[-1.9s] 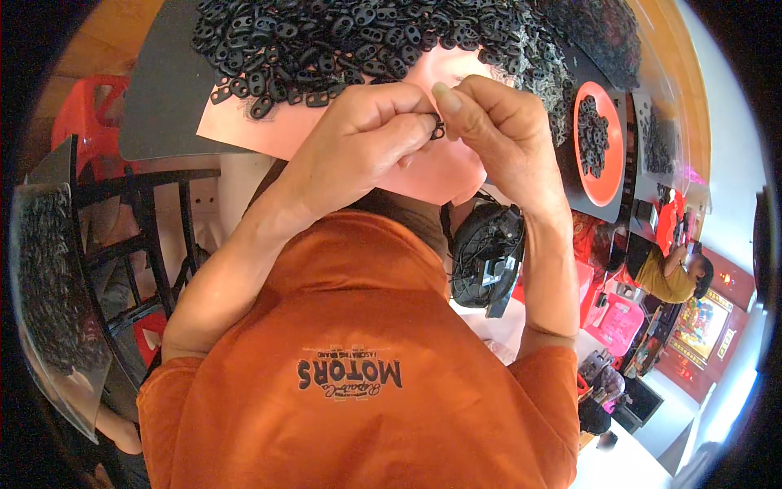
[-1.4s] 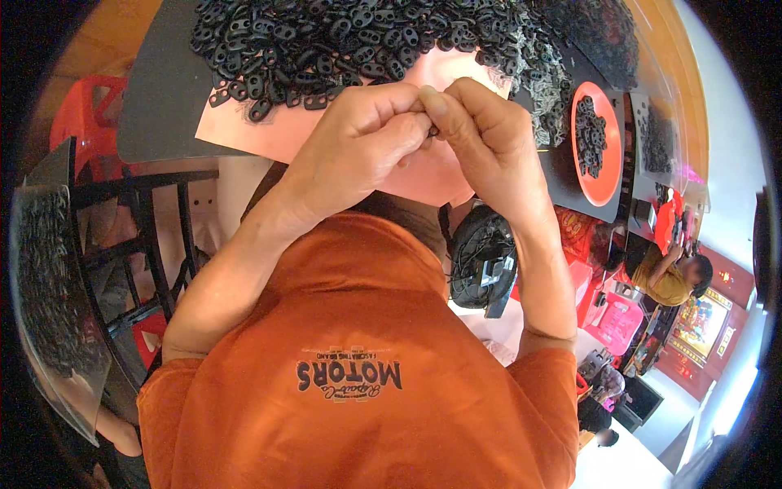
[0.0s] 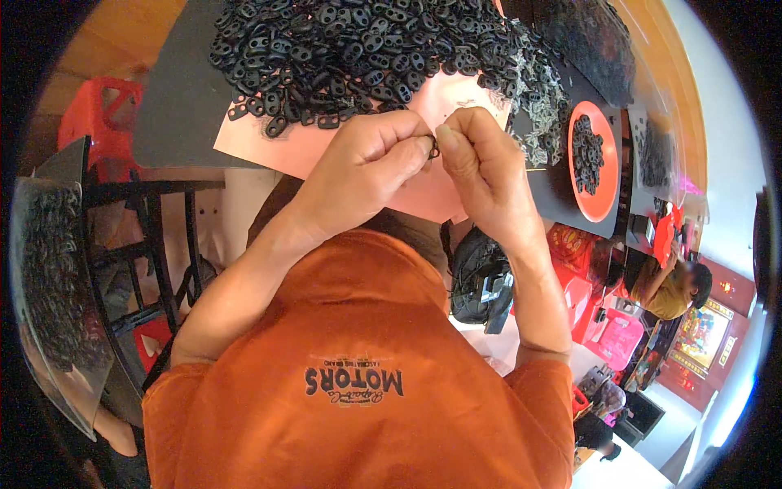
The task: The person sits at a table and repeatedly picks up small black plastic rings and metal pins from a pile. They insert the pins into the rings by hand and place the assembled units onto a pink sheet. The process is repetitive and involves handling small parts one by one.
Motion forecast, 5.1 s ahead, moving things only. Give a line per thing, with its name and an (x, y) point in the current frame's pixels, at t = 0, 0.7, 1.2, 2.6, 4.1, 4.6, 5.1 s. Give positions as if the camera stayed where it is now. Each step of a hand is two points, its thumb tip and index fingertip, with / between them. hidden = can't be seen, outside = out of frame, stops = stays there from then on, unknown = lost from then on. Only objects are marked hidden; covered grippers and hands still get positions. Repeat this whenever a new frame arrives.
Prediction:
small black plastic two-hole insert: (433, 148) (438, 160) (435, 164) (433, 159) (429, 153) stops
black oval plastic shell: hidden hidden hidden (443, 102) (434, 103) (462, 116) (465, 140)
left hand: (426, 145)/(421, 166) (427, 159)/(421, 175) (424, 165)/(411, 175) (425, 160)/(429, 167) (420, 154)/(417, 170) (420, 143)/(419, 160) (424, 146)/(416, 165)
right hand: (441, 137)/(448, 136) (427, 97)/(417, 75) (431, 98)/(427, 84) (450, 108)/(450, 89) (438, 106)/(450, 97) (464, 109)/(463, 121) (475, 123)/(464, 143)

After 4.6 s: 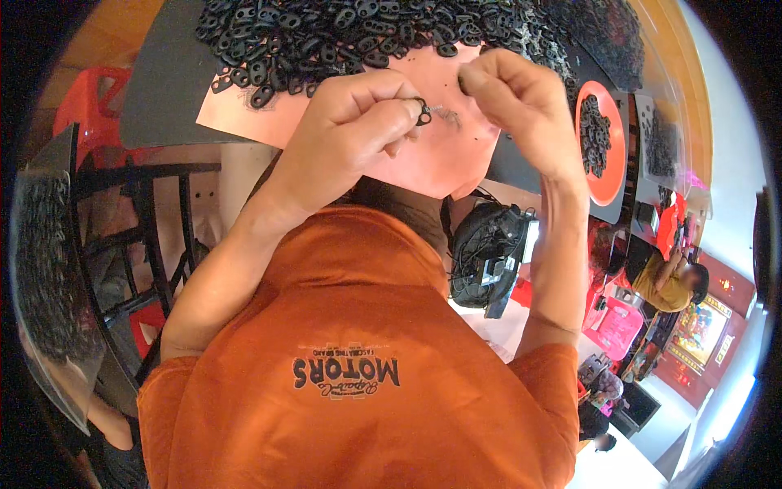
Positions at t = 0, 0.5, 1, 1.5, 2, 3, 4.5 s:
small black plastic two-hole insert: (422, 112) (424, 118) (419, 116) (405, 105) (404, 102) (420, 115) (428, 120)
black oval plastic shell: (463, 84) (466, 109) (431, 119) (416, 109) (428, 95) (440, 103) (426, 130)
tiny metal spring: (435, 110) (440, 114) (434, 111) (417, 98) (417, 94) hidden hidden
left hand: (417, 109)/(415, 129) (420, 112)/(412, 134) (412, 106)/(414, 129) (391, 94)/(400, 122) (390, 90)/(401, 116) (414, 114)/(418, 133) (417, 109)/(415, 136)
right hand: (464, 76)/(463, 91) (477, 89)/(464, 112) (432, 93)/(421, 87) (413, 119)/(407, 88) (439, 98)/(421, 100) (445, 84)/(451, 120) (414, 148)/(434, 105)

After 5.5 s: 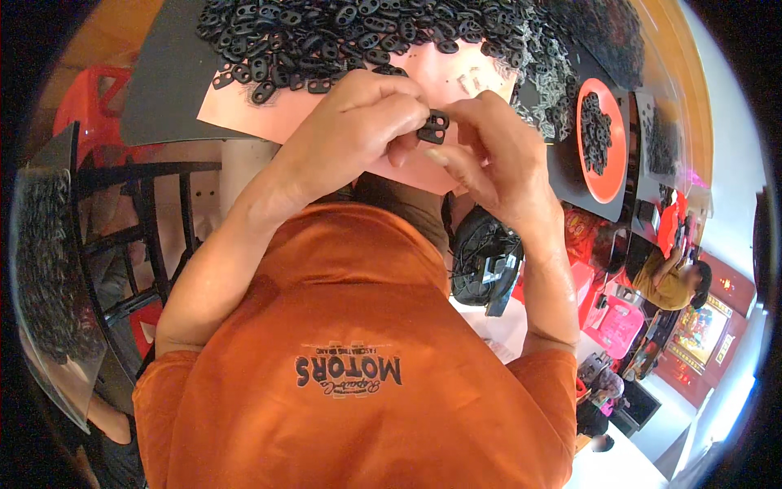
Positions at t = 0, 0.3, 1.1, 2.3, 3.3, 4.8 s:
left hand: (425, 111)/(418, 139) (425, 109)/(421, 131) (425, 113)/(412, 137) (432, 110)/(417, 135) (433, 124)/(419, 144) (424, 119)/(406, 152)
right hand: (435, 145)/(450, 121) (436, 138)/(440, 145) (433, 143)/(442, 154) (430, 145)/(440, 154) (445, 150)/(453, 162) (436, 151)/(441, 112)

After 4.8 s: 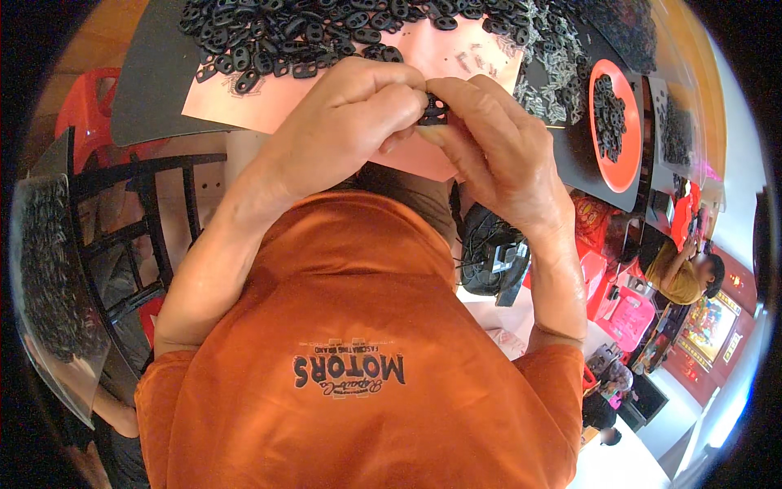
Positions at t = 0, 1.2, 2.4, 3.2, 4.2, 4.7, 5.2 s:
small black plastic two-hole insert: (435, 105) (424, 107) (430, 94) (426, 98) (421, 118) (426, 101) (413, 83)
black oval plastic shell: (433, 117) (421, 118) (431, 102) (430, 104) (417, 127) (428, 108) (416, 89)
left hand: (416, 98)/(399, 135) (406, 99)/(374, 134) (408, 89)/(383, 126) (410, 92)/(379, 127) (409, 98)/(390, 136) (413, 97)/(388, 134) (399, 82)/(379, 119)
right hand: (433, 134)/(436, 90) (405, 146)/(429, 106) (426, 123)/(440, 110) (431, 128)/(441, 107) (408, 154)/(424, 109) (435, 111)/(431, 112) (433, 97)/(424, 106)

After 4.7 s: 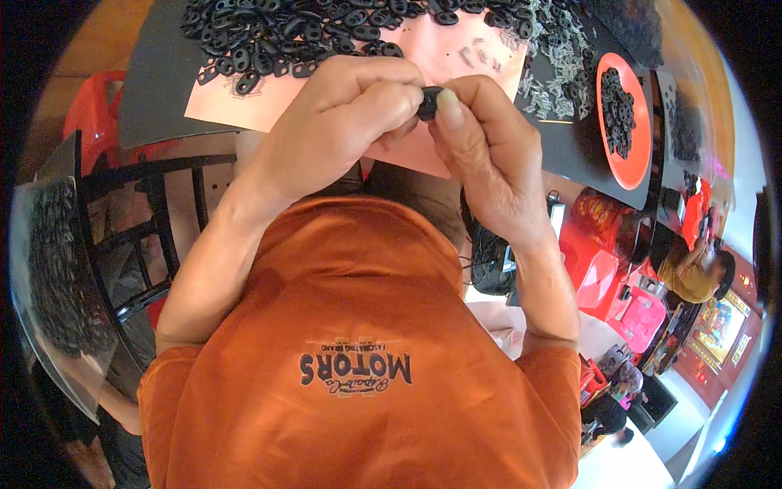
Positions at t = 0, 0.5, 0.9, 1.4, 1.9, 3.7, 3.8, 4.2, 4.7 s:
small black plastic two-hole insert: (426, 98) (413, 80) (409, 76) (409, 96) hidden (405, 99) (406, 97) (409, 103) (402, 98)
black oval plastic shell: (429, 105) (416, 86) (411, 83) (406, 105) (405, 106) (406, 105) (407, 103) (410, 109) (407, 122)
left hand: (412, 94)/(388, 132) (397, 79)/(379, 117) (400, 70)/(375, 109) (403, 63)/(386, 110) (412, 68)/(391, 116) (389, 90)/(371, 129) (388, 88)/(375, 126) (391, 99)/(375, 136) (392, 103)/(370, 135)
right hand: (436, 108)/(433, 109) (434, 94)/(425, 103) (424, 97)/(422, 96) (399, 135)/(410, 86) (392, 133)/(416, 99) (418, 123)/(419, 100) (425, 120)/(423, 102) (432, 93)/(417, 103) (419, 95)/(411, 113)

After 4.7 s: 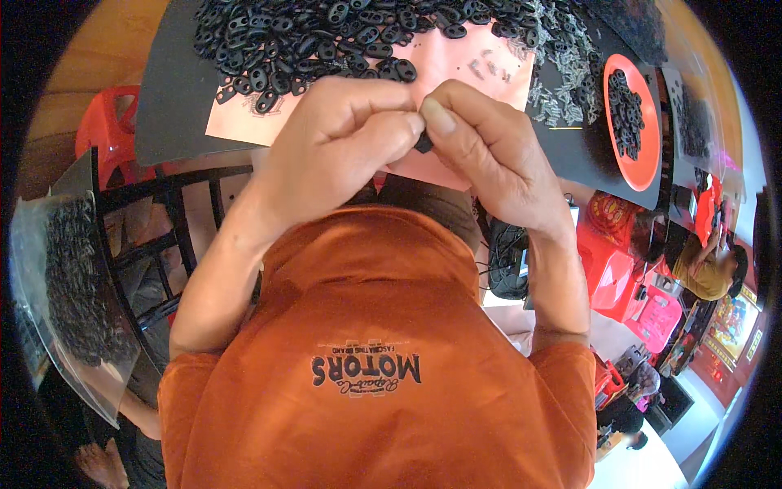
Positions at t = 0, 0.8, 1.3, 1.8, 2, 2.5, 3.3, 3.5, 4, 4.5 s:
small black plastic two-hole insert: (419, 117) (408, 111) (416, 123) (425, 125) (402, 105) (415, 106) (403, 89) (400, 84) (384, 71) (400, 74)
black oval plastic shell: (424, 141) (414, 116) (421, 126) (428, 129) (408, 107) (420, 110) (405, 88) (404, 86) (389, 74) (404, 77)
left hand: (409, 122)/(389, 153) (400, 97)/(379, 137) (409, 108)/(396, 147) (414, 117)/(428, 129) (394, 98)/(406, 114) (400, 105)/(415, 109) (390, 85)/(381, 122) (385, 80)/(376, 119) (371, 60)/(393, 68) (387, 63)/(392, 104)
right hand: (435, 115)/(427, 130) (413, 139)/(435, 100) (416, 147)/(439, 111) (421, 152)/(448, 117) (443, 144)/(459, 125) (436, 114)/(433, 128) (415, 81)/(407, 112) (418, 81)/(413, 113) (409, 67)/(398, 99) (416, 61)/(417, 107)

